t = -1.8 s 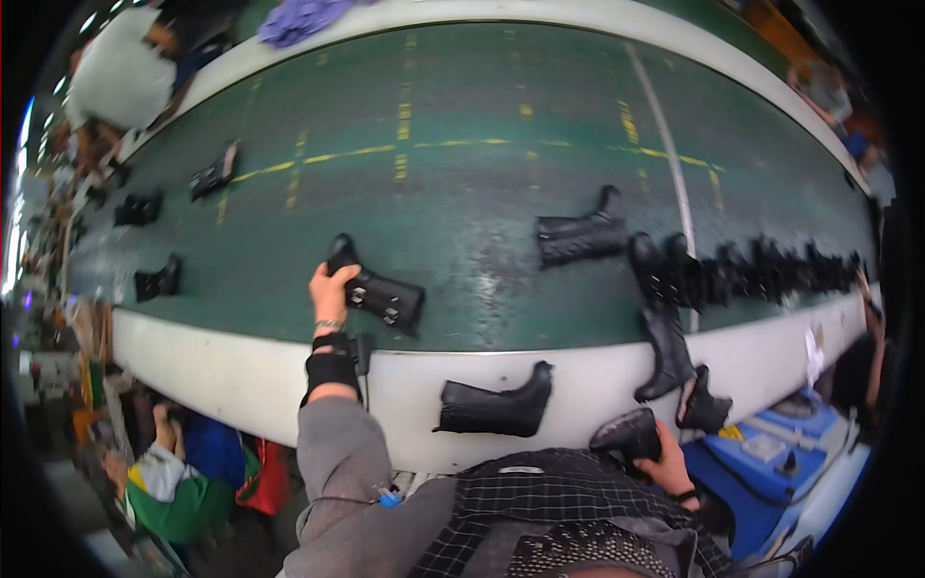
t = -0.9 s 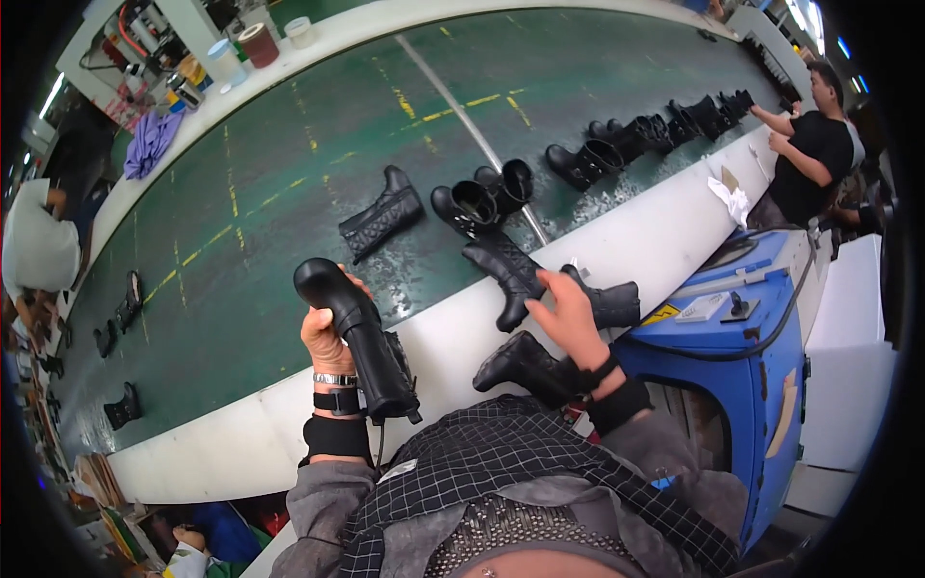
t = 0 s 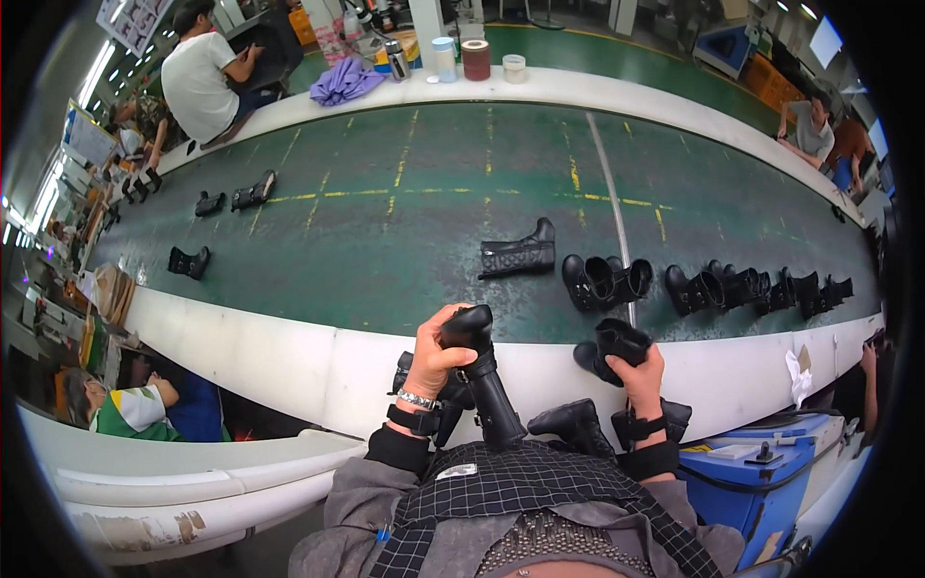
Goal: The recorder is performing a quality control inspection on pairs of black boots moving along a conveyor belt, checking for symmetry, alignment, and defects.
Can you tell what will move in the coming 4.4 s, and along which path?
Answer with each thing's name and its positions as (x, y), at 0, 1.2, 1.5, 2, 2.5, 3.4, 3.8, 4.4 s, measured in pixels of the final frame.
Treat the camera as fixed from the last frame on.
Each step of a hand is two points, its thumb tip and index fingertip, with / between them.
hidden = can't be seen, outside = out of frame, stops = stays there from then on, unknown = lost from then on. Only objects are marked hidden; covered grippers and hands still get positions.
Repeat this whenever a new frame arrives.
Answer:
black buckled boot: (480, 371) (464, 370) (467, 376) (480, 366) (508, 316) (526, 298) (527, 298) (533, 293)
black buckled boot: (613, 350) (545, 354) (532, 372) (608, 368) (589, 350) (588, 303) stops
left hand: (470, 355)/(476, 311) (463, 334)/(518, 330) (467, 343)/(534, 327) (494, 324)/(552, 327) (511, 326)/(521, 318) (494, 320)/(508, 314) stops
right hand: (611, 360)/(624, 342) (556, 402)/(553, 350) (553, 379)/(563, 326) (615, 339)/(559, 323) (601, 324)/(565, 322) (600, 334)/(585, 325) unknown

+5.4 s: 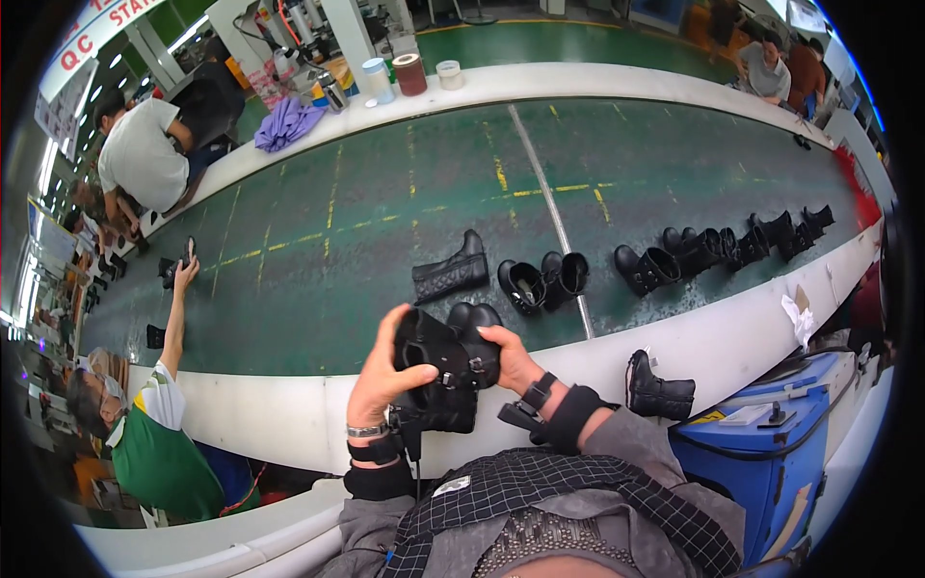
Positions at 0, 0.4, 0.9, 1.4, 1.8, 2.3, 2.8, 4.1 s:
black buckled boot: (431, 354) (354, 297) (301, 321) (297, 335) stops
black buckled boot: (471, 347) (372, 320) (326, 333) (326, 321) stops
black quilted boot: (452, 270) (452, 270) (453, 274) (412, 338) (440, 363) (446, 359) (482, 357) (480, 365)
black buckled boot: (658, 392) (658, 392) (658, 392) (658, 392) (658, 392) (658, 392) (661, 388) (590, 354)
left hand: (431, 369)/(411, 307) (341, 316)/(330, 291) (297, 326)/(281, 313) (394, 303)/(428, 309) (432, 333)/(472, 336) (418, 356)/(446, 322) (462, 399)/(480, 323) (489, 373)/(508, 354)
right hand: (481, 327)/(457, 330) (399, 292)/(409, 272) (452, 277)/(440, 259) (433, 367)/(406, 329) (560, 325)/(582, 301) (593, 362)/(611, 347) (665, 393)/(653, 403) (594, 364)/(564, 352)

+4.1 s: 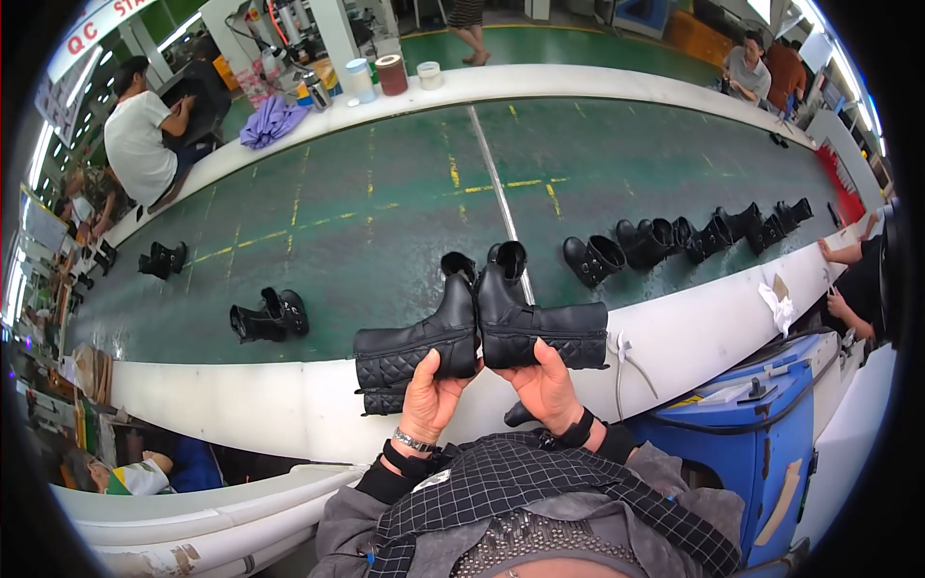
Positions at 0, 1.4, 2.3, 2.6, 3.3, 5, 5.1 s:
black quilted boot: (423, 342) (429, 347) (498, 418) (498, 418) (501, 403) (403, 400) (403, 400)
black quilted boot: (387, 400) (387, 400) (423, 386) (423, 378) (469, 393) (368, 409) (368, 409)
black buckled boot: (535, 329) (545, 329) (562, 365) (563, 363) (563, 361) (596, 330) (595, 323)
black buckled boot: (458, 266) (458, 266) (458, 266) (458, 266) (458, 266) (429, 288) (426, 295)
left hand: (432, 350)/(453, 334) (446, 360)/(458, 341) (411, 400)/(419, 402) (410, 392)/(415, 395) (497, 427)/(467, 399) (427, 298)/(441, 294) (421, 308)/(438, 300)
right hand: (540, 340)/(509, 328) (548, 348)/(521, 335) (566, 379)/(556, 371) (567, 377)/(557, 369) (562, 373)/(551, 368) (592, 344)/(583, 338) (594, 339)/(580, 332)

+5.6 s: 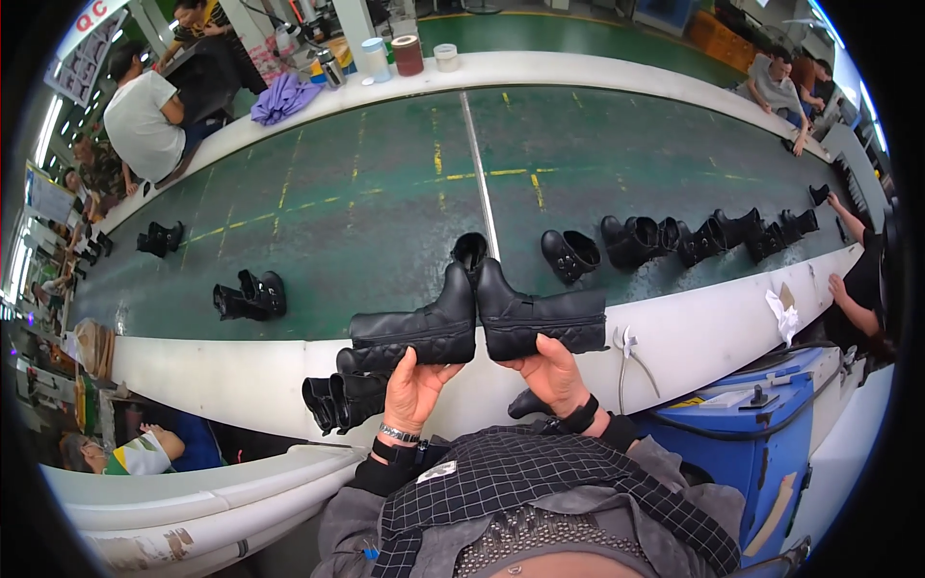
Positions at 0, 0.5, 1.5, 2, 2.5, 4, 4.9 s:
black buckled boot: (535, 318) (533, 321) (499, 336) (492, 343) (533, 349) (494, 275) (510, 276)
black buckled boot: (419, 327) (420, 327) (449, 370) (457, 386) (496, 388) (439, 289) (442, 289)
left hand: (410, 346)/(432, 324) (411, 350)/(436, 326) (431, 379)/(423, 347) (441, 367)/(426, 314) (491, 367)/(469, 319) (421, 323)/(436, 308) (434, 322)/(441, 311)
right hand: (541, 336)/(511, 326) (536, 338)/(504, 326) (526, 357)/(530, 306) (505, 334)/(496, 277) (532, 322)/(501, 288) (516, 294)/(495, 298) (524, 308)/(512, 311)

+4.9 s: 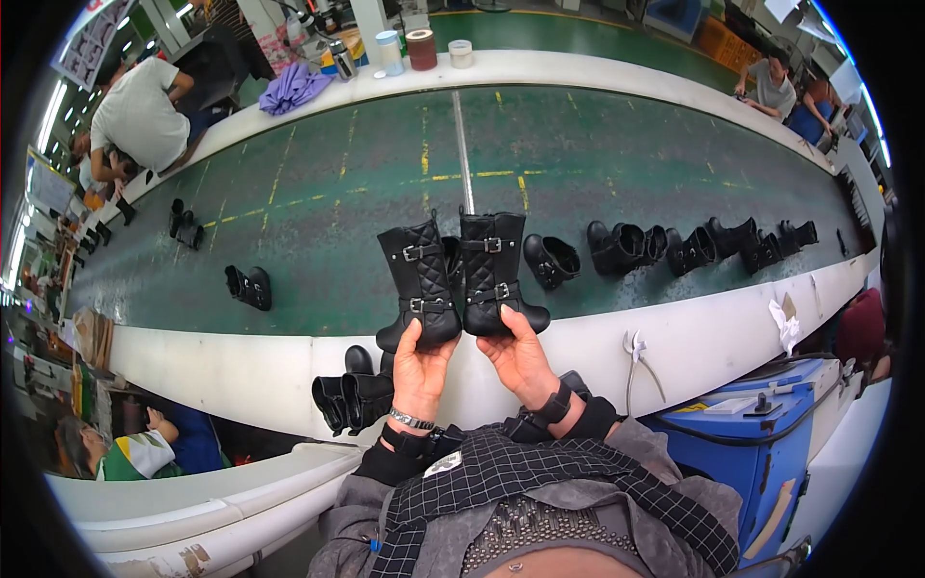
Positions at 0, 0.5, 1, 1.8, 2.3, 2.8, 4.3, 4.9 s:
black buckled boot: (494, 275) (491, 278) (494, 274) (494, 278) (496, 279) (508, 282) (558, 311) (601, 321)
black buckled boot: (421, 285) (423, 286) (424, 283) (429, 287) (432, 288) (452, 285) (479, 309) (491, 315)
left hand: (414, 320)/(423, 309) (419, 323)/(430, 310) (423, 325)/(428, 311) (425, 327)/(432, 310) (426, 323)/(437, 312) (433, 324)/(461, 326) (462, 343)/(494, 350) (474, 349)/(501, 355)
right hand: (508, 308)/(496, 311) (506, 313)/(494, 312) (509, 310)/(498, 309) (510, 313)/(497, 310) (514, 309)/(502, 311) (531, 309)/(502, 323) (568, 340)/(535, 351) (604, 355)/(567, 353)

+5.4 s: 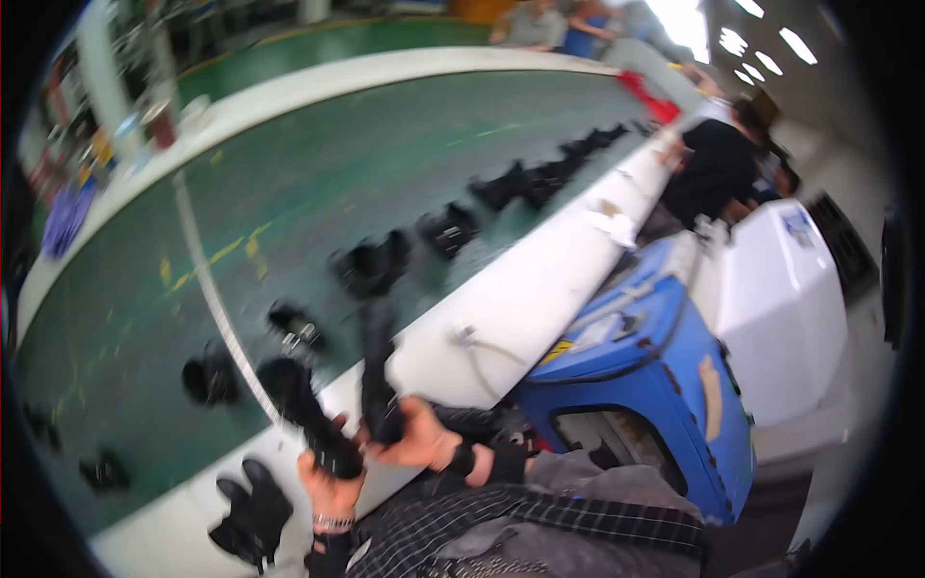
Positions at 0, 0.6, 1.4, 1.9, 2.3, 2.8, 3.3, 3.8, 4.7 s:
black buckled boot: (379, 379) (387, 371) (372, 384) (191, 424) (142, 418) (160, 456) (160, 456) (160, 456) hidden
black buckled boot: (311, 416) (363, 430) (314, 399) (127, 413) (121, 420) (176, 411) (168, 418) (168, 418) hidden
black buckled boot: (211, 377) (211, 377) (211, 377) (211, 377) (211, 377) (211, 377) (194, 392) (363, 399) (297, 421)
black buckled boot: (295, 328) (295, 328) (295, 328) (295, 328) (295, 328) (295, 328) (293, 324) (386, 323) (397, 440)
left hand: (296, 449)/(332, 422) (323, 406)/(306, 382) (388, 419)/(282, 391) (157, 410)/(138, 400) (142, 423)/(138, 438) (205, 419)/(192, 427) (208, 401)/(192, 401) (370, 417)/(352, 400) (278, 421)/(267, 400)
right hand: (403, 400)/(359, 418) (404, 389)/(370, 388) (405, 383)/(366, 350) (322, 432)/(282, 398) (338, 408)/(317, 405) (318, 384)/(321, 355) (308, 324)/(308, 326) (417, 331)/(382, 331) (342, 426)/(333, 371)

